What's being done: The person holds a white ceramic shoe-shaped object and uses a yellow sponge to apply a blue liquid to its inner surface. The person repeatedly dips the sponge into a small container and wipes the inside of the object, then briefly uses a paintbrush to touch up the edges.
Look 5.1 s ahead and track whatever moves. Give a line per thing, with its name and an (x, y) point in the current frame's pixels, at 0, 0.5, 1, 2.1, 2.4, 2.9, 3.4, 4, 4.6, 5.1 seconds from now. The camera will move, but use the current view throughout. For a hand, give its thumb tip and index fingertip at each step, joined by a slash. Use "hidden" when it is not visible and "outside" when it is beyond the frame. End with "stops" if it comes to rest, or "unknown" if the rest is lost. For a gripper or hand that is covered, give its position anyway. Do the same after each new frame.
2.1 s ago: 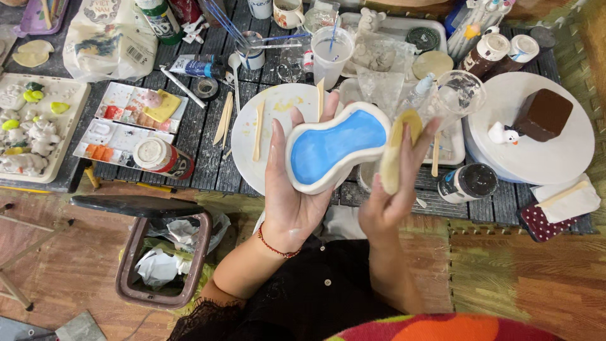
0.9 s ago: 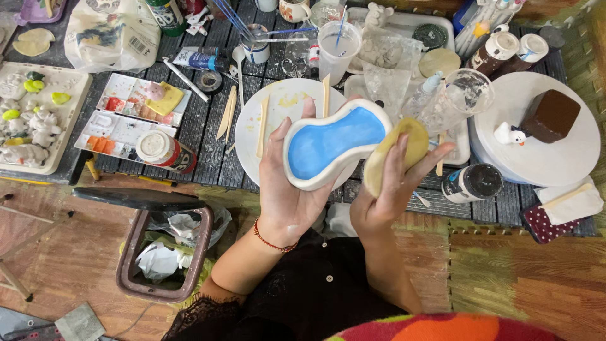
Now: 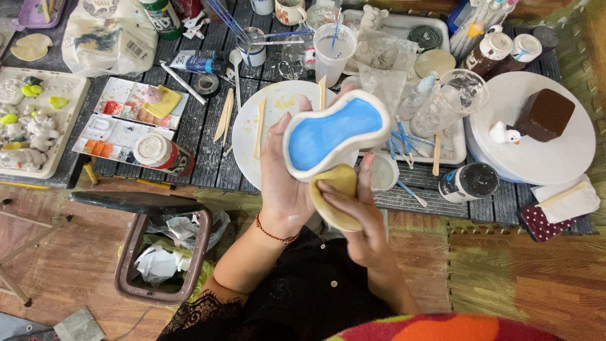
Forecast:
white ceramic dish with blue interior: (335, 134) (345, 148) (343, 147) (350, 162) (340, 155) (345, 146) (347, 154) (342, 171) (339, 143) (341, 146)
round yellow sponge: (336, 197) (411, 150) (388, 172) (443, 170) (393, 172) (352, 194) (458, 195) (361, 154) (332, 190) (336, 190)
left hand: (287, 114)/(324, 89) (299, 121)/(332, 108) (296, 119)/(321, 115) (312, 128)/(334, 130) (294, 132)/(321, 123) (291, 133)/(340, 107) (285, 135)/(343, 109) (317, 143)/(355, 138) (296, 129)/(333, 100) (301, 136)/(336, 111)
right hand: (338, 214)/(324, 194) (402, 173)/(411, 130) (374, 190)/(389, 162) (447, 192)/(444, 147) (392, 192)/(389, 165) (355, 215)/(351, 186) (458, 219)/(453, 183) (349, 168)/(346, 134) (325, 208)/(314, 185) (315, 215)/(312, 182)

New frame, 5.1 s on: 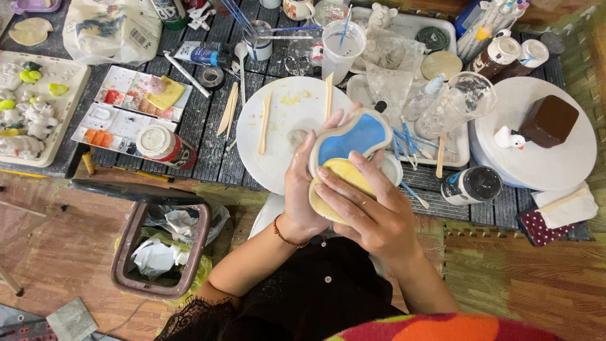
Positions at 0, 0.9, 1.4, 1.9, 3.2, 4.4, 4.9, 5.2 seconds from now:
white ceramic dish with blue interior: (347, 145) (345, 145) (355, 154) (354, 157) (344, 169) (345, 155) (348, 161) (341, 160)
round yellow sponge: (342, 189) (345, 192) (381, 192) (445, 151) (374, 145) (351, 202) (391, 137) (380, 142)
left hand: (307, 133)/(343, 109) (306, 129)/(337, 99) (310, 131)/(351, 106) (308, 131)/(345, 104) (307, 142)/(346, 134) (301, 145)/(333, 110) (311, 144)/(342, 115) (300, 150)/(330, 117)
right hand: (320, 215)/(318, 182) (339, 215)/(325, 194) (368, 199)/(368, 183) (455, 179)/(446, 143) (368, 163)/(357, 131) (350, 216)/(345, 189) (385, 150)/(382, 126) (380, 160)/(373, 130)

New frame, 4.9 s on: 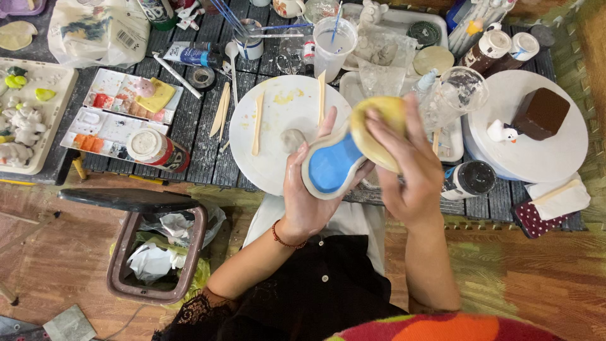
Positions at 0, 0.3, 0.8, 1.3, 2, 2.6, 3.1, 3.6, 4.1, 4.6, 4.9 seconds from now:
white ceramic dish with blue interior: (341, 157) (334, 157) (330, 145) (336, 148) (332, 167) (340, 159) (333, 145) (327, 144) (317, 156) (334, 152) (343, 149)
round yellow sponge: (383, 132) (372, 137) (347, 183) (326, 201) (359, 146) (391, 149) (342, 190) (311, 184) (340, 139) (370, 124) (391, 140)
left hand: (302, 141)/(334, 110) (291, 147)/(321, 113) (287, 140)/(312, 101) (291, 143)/(322, 111) (299, 147)/(328, 115) (297, 146)/(327, 110) (287, 141)/(314, 105) (282, 138)/(314, 105) (282, 136)/(308, 104) (297, 138)/(310, 101) (299, 138)/(312, 101)
right hand: (377, 145)/(373, 121) (372, 155)/(365, 125) (345, 197)/(340, 175) (323, 213)/(312, 194) (350, 164)/(341, 135) (390, 170)/(381, 140) (337, 203)/(332, 182) (312, 200)/(297, 178) (338, 158)/(326, 130) (365, 147)/(355, 113) (382, 156)/(378, 128)

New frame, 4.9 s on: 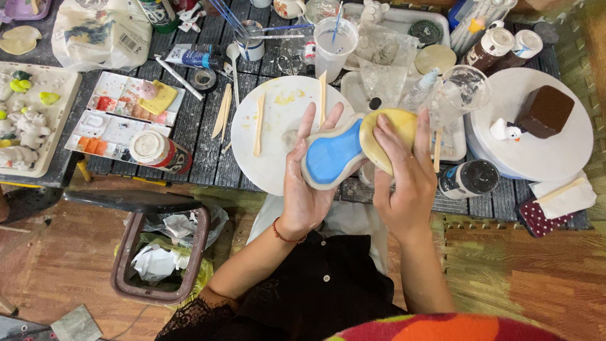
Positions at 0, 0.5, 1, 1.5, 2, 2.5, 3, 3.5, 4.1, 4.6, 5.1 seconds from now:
white ceramic dish with blue interior: (345, 150) (338, 146) (338, 150) (307, 176) (315, 170) (320, 158) (315, 153) (320, 154) (323, 163) (310, 183) (327, 169)
round yellow sponge: (393, 140) (351, 187) (322, 196) (315, 146) (335, 149) (360, 156) (378, 180) (381, 192) (329, 202) (320, 161) (376, 172)
left hand: (301, 139)/(313, 102) (281, 136)/(316, 107) (260, 147)/(322, 113) (255, 150)/(301, 116) (266, 145)/(302, 117) (262, 139)/(292, 122) (250, 130)/(278, 114) (251, 136)/(279, 130) (261, 140)/(292, 146) (280, 142)/(315, 137) (276, 138)/(296, 142)
right hand: (384, 156)/(380, 128) (348, 206)/(339, 182) (315, 228)/(305, 193) (317, 170)/(296, 140) (330, 171)/(315, 137) (356, 176)/(342, 146) (369, 188)/(367, 167) (370, 212)/(375, 181) (318, 219)/(315, 193) (315, 187)/(298, 158) (369, 191)/(357, 161)

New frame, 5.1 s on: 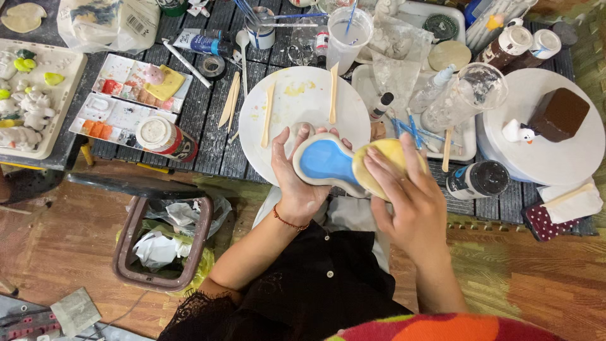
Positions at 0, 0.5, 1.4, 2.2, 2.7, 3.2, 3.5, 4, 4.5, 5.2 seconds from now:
white ceramic dish with blue interior: (336, 164) (328, 159) (326, 156) (330, 156) (328, 161) (328, 155) (334, 154) (340, 156) (338, 156) (366, 160)
round yellow sponge: (387, 169) (384, 189) (340, 193) (316, 195) (405, 196) (366, 196) (418, 200) (367, 202) (442, 179) (420, 147)
left hand: (284, 130)/(305, 134) (269, 126)/(295, 129) (259, 140)/(285, 143) (258, 136)/(296, 139) (264, 126)/(294, 131) (272, 125)/(298, 127) (284, 120)/(306, 126) (299, 121)/(315, 128) (294, 120)/(313, 126) (313, 125)/(361, 116)
right hand: (379, 188)/(368, 157) (369, 202)/(370, 177) (331, 214)/(330, 185) (312, 215)/(301, 192) (392, 219)/(394, 179) (356, 226)/(353, 195) (402, 230)/(404, 194) (357, 224)/(351, 197) (440, 206)/(435, 177) (442, 168)/(416, 132)

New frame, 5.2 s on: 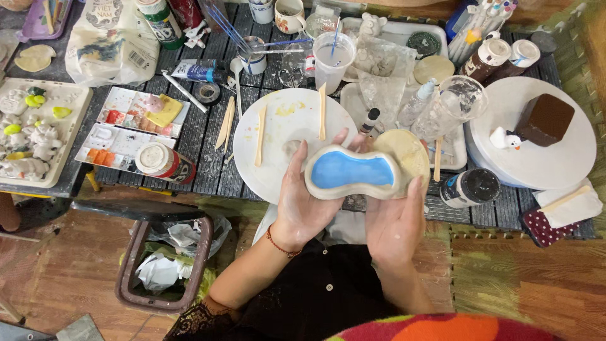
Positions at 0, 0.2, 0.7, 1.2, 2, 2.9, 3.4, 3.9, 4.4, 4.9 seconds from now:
white ceramic dish with blue interior: (352, 172) (354, 174) (347, 161) (342, 156) (337, 145) (331, 144) (315, 135) (329, 147) (354, 174) (359, 189)
round yellow sponge: (402, 159) (417, 157) (378, 193) (340, 226) (360, 211) (411, 177) (325, 200) (395, 144) (408, 139) (414, 149)
left hand: (301, 142)/(346, 132) (305, 145)/(355, 133) (297, 152)/(321, 113) (294, 145)/(317, 108) (288, 132)/(311, 97) (266, 139)/(292, 87) (270, 145)/(274, 97) (273, 142)/(288, 93) (313, 168)/(340, 147) (371, 228)/(344, 159)
right hand: (423, 178)/(399, 146) (432, 184)/(420, 150) (370, 218)/(370, 178) (350, 243)/(331, 214) (371, 236)/(357, 201) (412, 198)/(415, 170) (321, 220)/(310, 196) (418, 156)/(402, 125) (439, 154)/(424, 122) (445, 174)/(421, 136)

